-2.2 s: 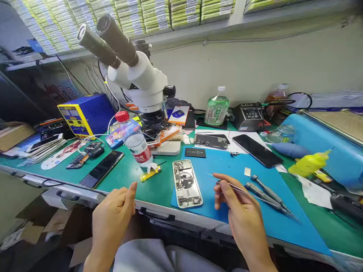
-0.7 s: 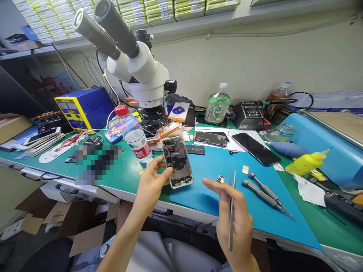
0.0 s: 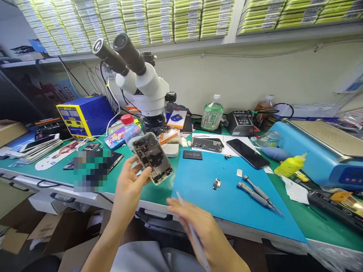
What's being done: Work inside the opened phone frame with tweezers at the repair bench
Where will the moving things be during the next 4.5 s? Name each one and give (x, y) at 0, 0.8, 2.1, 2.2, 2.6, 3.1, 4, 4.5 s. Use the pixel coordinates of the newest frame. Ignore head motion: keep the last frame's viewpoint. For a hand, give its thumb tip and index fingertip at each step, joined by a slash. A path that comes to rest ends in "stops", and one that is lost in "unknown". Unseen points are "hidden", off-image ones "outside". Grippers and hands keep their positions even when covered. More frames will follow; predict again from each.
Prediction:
opened white phone frame: (152, 158) (184, 167) (186, 167) stops
metal tweezers: (193, 232) (222, 181) (214, 180) stops
left hand: (153, 163)/(144, 154) (183, 174)/(181, 163) (184, 175)/(186, 164) stops
right hand: (186, 215)/(170, 206) (207, 175)/(201, 187) (200, 175)/(196, 188) stops

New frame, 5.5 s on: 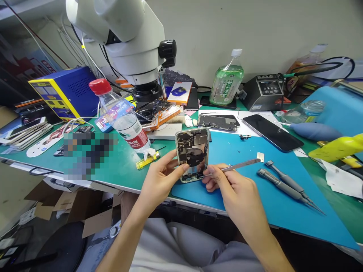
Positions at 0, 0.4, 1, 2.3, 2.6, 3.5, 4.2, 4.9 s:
metal tweezers: (230, 168) (231, 169) (232, 169) (231, 169) (232, 169) (232, 169) (264, 166) (270, 167)
left hand: (190, 164)/(190, 151) (190, 164)/(191, 150) (190, 164)/(191, 152) (191, 164)/(193, 153) (191, 164)/(190, 153) (191, 164)/(191, 152) (188, 161)/(186, 149) (188, 160)/(182, 147)
right hand: (211, 164)/(204, 178) (211, 163)/(205, 177) (213, 164)/(206, 178) (211, 164)/(205, 180) (213, 163)/(206, 179) (214, 163)/(206, 178) (252, 156)/(233, 166) (261, 157)/(239, 163)

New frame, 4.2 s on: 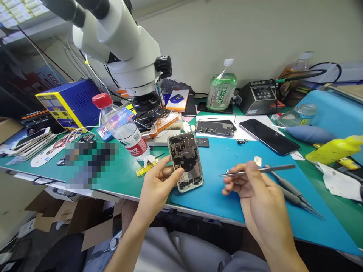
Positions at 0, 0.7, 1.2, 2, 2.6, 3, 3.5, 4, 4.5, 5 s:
metal tweezers: (257, 171) (262, 172) (242, 178) (234, 178) (228, 176) (227, 175) (228, 174) stops
right hand: (245, 161)/(229, 171) (252, 162)/(234, 168) (227, 175)/(214, 184) (215, 174)/(204, 179) (211, 171)/(202, 181) (211, 172)/(202, 181) (212, 172)/(205, 184) (210, 172)/(201, 181) (212, 171)/(204, 182) (212, 171)/(205, 183)

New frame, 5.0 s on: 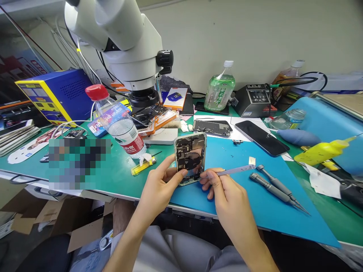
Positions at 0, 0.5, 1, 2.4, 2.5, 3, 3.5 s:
metal tweezers: (226, 172) (225, 172) (224, 173) (224, 175) (224, 177) (244, 173) (251, 175)
left hand: (187, 170)/(186, 158) (188, 170)/(185, 157) (188, 169)/(185, 157) (187, 169)/(184, 157) (187, 168)/(184, 156) (184, 163)/(176, 152) (183, 163)/(175, 150)
right hand: (211, 170)/(202, 183) (211, 169)/(201, 179) (208, 171)/(198, 180) (211, 174)/(201, 183) (209, 175)/(200, 184) (229, 168)/(216, 173) (231, 167)/(217, 169)

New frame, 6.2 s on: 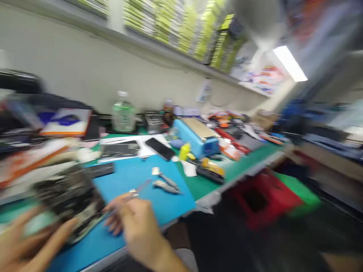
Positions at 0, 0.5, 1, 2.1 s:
metal tweezers: (129, 197) (126, 192) stops
right hand: (116, 200)/(103, 216) (108, 196)/(103, 211) (109, 195)/(103, 209) (111, 193)/(105, 207)

